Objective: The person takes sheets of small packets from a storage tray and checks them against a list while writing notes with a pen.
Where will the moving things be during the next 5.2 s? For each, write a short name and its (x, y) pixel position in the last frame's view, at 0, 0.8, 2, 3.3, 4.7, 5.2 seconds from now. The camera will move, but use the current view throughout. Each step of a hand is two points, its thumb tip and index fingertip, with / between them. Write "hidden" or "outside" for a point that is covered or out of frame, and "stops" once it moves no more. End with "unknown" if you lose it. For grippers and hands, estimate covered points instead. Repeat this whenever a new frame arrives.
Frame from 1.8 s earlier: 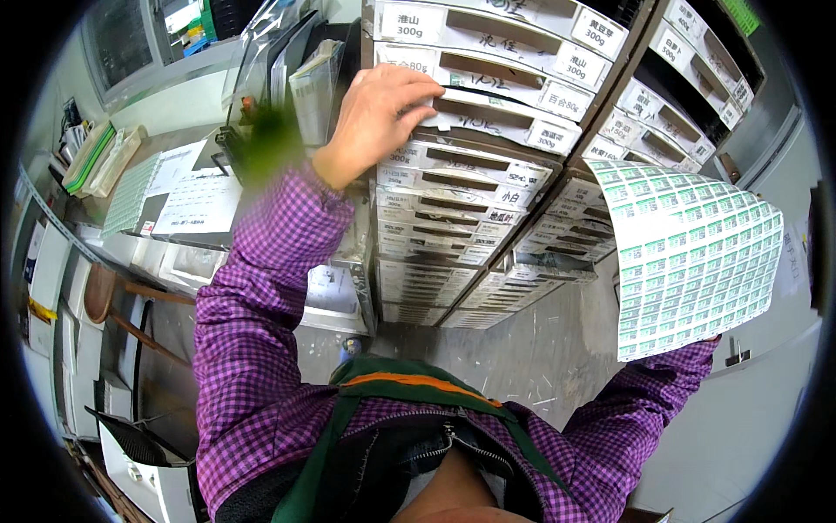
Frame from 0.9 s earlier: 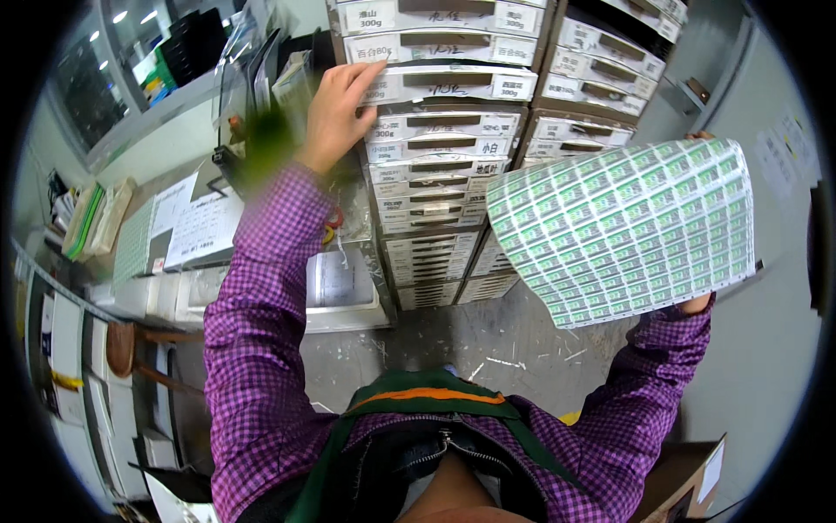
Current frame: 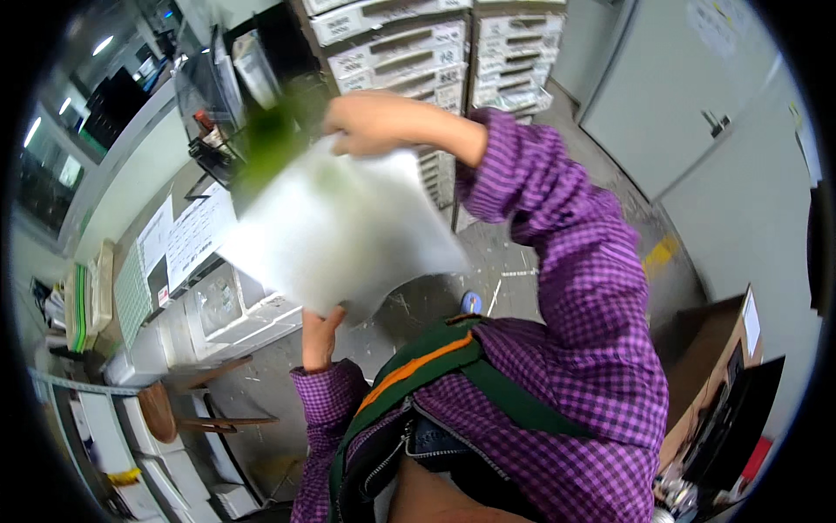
black pen with coiled cord: (199, 196) (199, 196) (159, 236) (175, 265) (180, 260) (180, 258)
green label sheet with white back: (342, 229) (221, 390) (173, 287) (153, 305) stops
left hand: (341, 324)/(334, 293) (247, 432)/(245, 427) (176, 318)/(172, 304) (187, 340)/(175, 325) stops
right hand: (341, 161)/(336, 147) (218, 277)/(224, 275) (155, 241)/(161, 245) (179, 284)/(184, 280) (181, 275)/(185, 270) (182, 273)/(186, 269)

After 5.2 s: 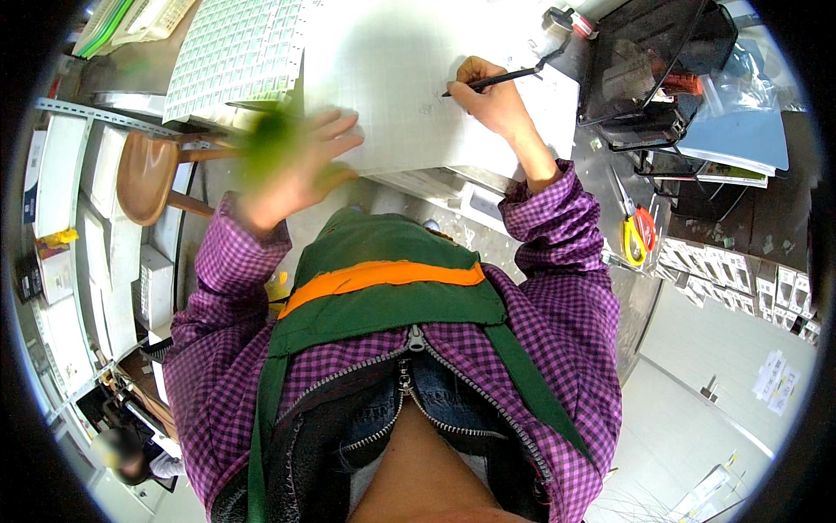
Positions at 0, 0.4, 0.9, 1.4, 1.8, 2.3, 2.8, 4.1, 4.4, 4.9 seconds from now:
black pen with coiled cord: (491, 81) (491, 88) (476, 145) (485, 142) (606, 121) (489, 73) (470, 72) (479, 67) stops
green label sheet with white back: (395, 84) (395, 84) (395, 89) (368, 59) (428, 35) (245, 29) (226, 67) stops
left hand: (340, 172)/(355, 135) (337, 172)/(353, 134) (340, 169)/(353, 136) (344, 114)/(349, 96) (292, 49)/(298, 35) (174, 44)/(177, 44) (191, 64)/(182, 56) (348, 137)/(351, 112) stops
right hand: (453, 87)/(460, 90) (452, 94)/(449, 92) (459, 159)/(437, 127) (457, 126)/(453, 116) (578, 66)/(582, 55) (451, 78)/(448, 76) (430, 94)/(434, 90) (438, 83)/(442, 82) stops

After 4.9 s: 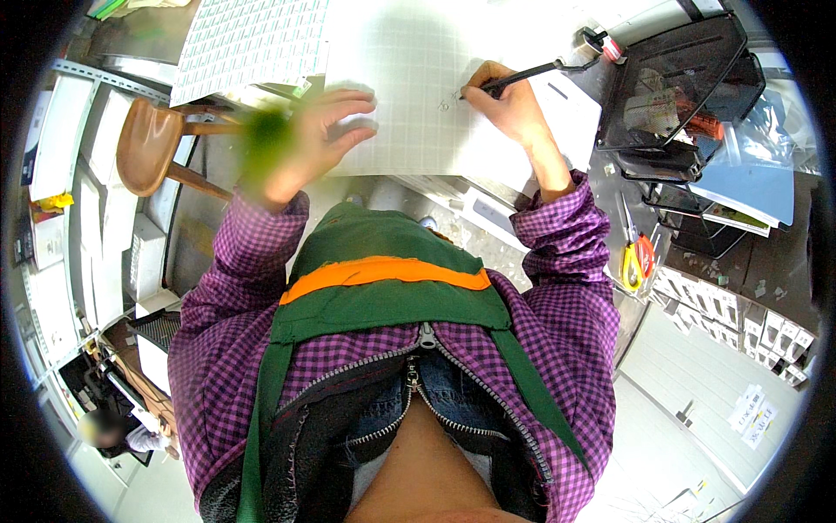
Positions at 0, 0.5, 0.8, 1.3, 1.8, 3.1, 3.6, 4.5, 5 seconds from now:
black pen with coiled cord: (509, 80) (498, 106) (471, 159) (468, 162) (486, 181) (643, 158) (635, 97) (530, 81) (506, 77)
green label sheet with white back: (405, 86) (405, 86) (403, 88) (407, 89) (409, 92) (476, 76) (440, 73) (237, 34) (240, 45)
left hand: (366, 131)/(371, 107) (362, 135)/(370, 106) (361, 137)/(371, 103) (357, 172)/(382, 117) (347, 166)/(372, 124) (339, 76)/(342, 50) (277, 36)/(288, 19) (168, 73)/(170, 70) (204, 86)/(169, 86)
right hand: (465, 94)/(469, 91) (460, 115)/(456, 98) (458, 170)/(433, 130) (449, 165)/(437, 131) (445, 169)/(441, 153) (580, 134)/(595, 122) (592, 45)/(602, 39) (492, 63)/(479, 63) (466, 90)/(471, 91)

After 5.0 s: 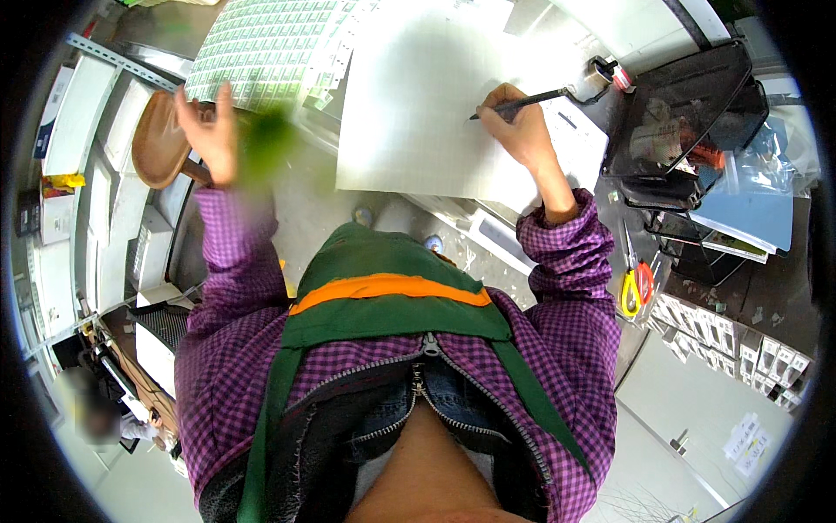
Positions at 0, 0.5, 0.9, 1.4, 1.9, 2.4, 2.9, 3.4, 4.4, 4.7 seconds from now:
black pen with coiled cord: (519, 103) (523, 101) (521, 101) (527, 100) (528, 100) (529, 99) (519, 129) (500, 193) (499, 198) (480, 188)
left hand: (228, 87)/(194, 83) (391, 160)/(397, 129) (394, 161)/(398, 129) (391, 160)/(397, 129) (389, 160)/(395, 129) (390, 165)/(397, 131) (383, 196)/(408, 135) (377, 187)/(400, 135) (348, 173)/(350, 142) (350, 189)/(350, 150)
right hand: (480, 113)/(484, 115) (484, 112)/(486, 114) (483, 113)/(486, 112) (490, 105)/(493, 104) (492, 108)/(494, 110) (494, 105)/(495, 107) (482, 132)/(481, 109) (469, 192)/(462, 162) (475, 181)/(465, 168) (455, 185)/(450, 158)

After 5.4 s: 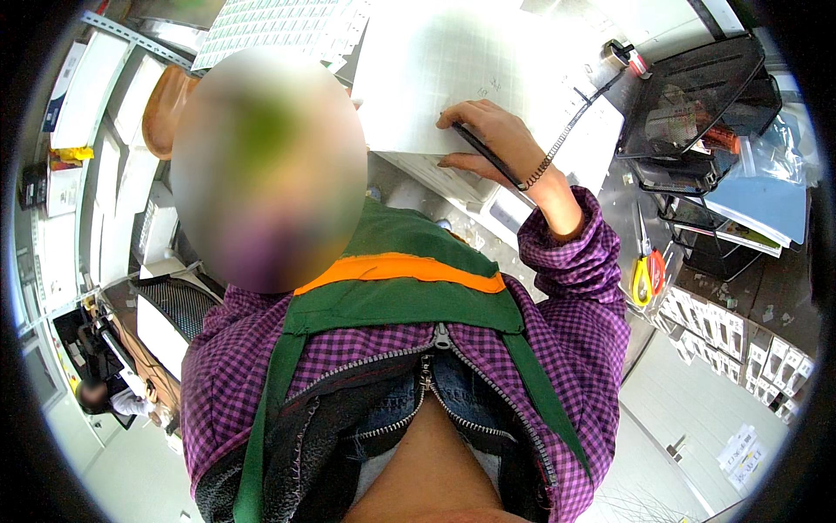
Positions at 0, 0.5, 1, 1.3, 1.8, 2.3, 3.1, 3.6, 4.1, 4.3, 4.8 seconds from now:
black pen with coiled cord: (485, 152) (489, 151) (490, 149) (492, 148) (494, 148) (540, 146) (711, 167) (590, 88) (526, 87) (531, 85) (533, 81)
green label sheet with white back: (441, 78) (439, 77) (438, 77) (440, 77) (444, 74) (455, 43) (538, 12) outside (269, 11) (281, 14) (280, 19)
left hand: (351, 145)/(353, 109) (359, 128)/(353, 89) (366, 131)/(362, 93) (364, 131)/(365, 95) (361, 128)/(367, 112) (372, 79)/(375, 60) (374, 44)/(391, 33) (228, 24)/(238, 16) (229, 52)/(236, 44) (238, 52)/(246, 43) (242, 55)/(250, 47)
right hand: (447, 159)/(446, 125) (445, 157)/(450, 126) (447, 156)/(450, 123) (448, 157)/(451, 123) (450, 149)/(452, 121) (487, 115)/(489, 105) (692, 98)/(691, 95) (553, 63)/(536, 58) (486, 96)/(490, 95) (490, 93)/(493, 91) (493, 94)/(495, 94)

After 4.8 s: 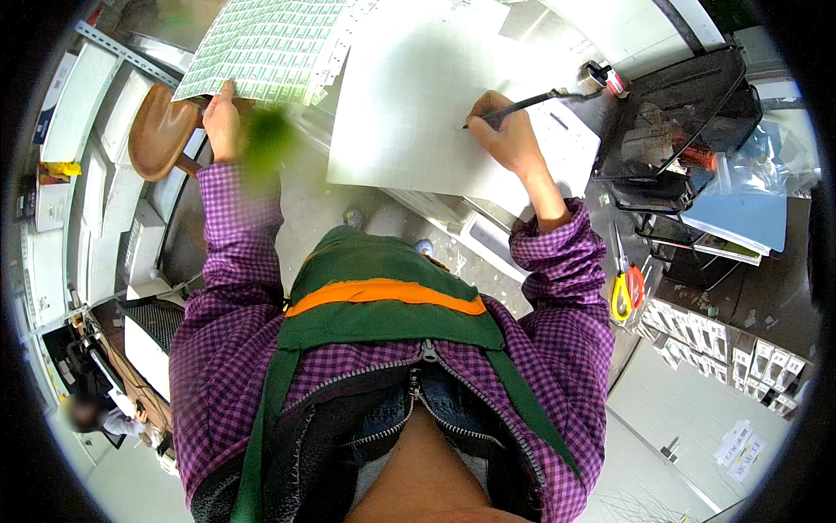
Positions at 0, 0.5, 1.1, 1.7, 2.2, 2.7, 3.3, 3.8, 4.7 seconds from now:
black pen with coiled cord: (509, 109) (510, 109) (521, 111) (522, 111) (524, 108) (527, 113) (527, 112) (481, 161) (467, 170)
green label sheet with white back: (414, 105) (414, 105) (414, 105) (414, 105) (414, 105) (414, 105) (433, 104) (436, 98) (421, 110)
left hand: (227, 81)/(235, 73) (228, 82)/(239, 76) (232, 80)/(239, 75) (233, 79)/(241, 74) (237, 84)/(244, 80) (351, 166)/(347, 136) (380, 172)/(387, 159) (359, 138)/(339, 98) (364, 169)/(367, 149)
right hand: (471, 123)/(472, 122) (470, 123)/(473, 122) (478, 116)/(483, 115) (482, 117)/(485, 116) (487, 117)/(490, 118) (486, 106)/(480, 103) (484, 106)/(478, 102) (442, 180)/(441, 145) (438, 187)/(436, 148)

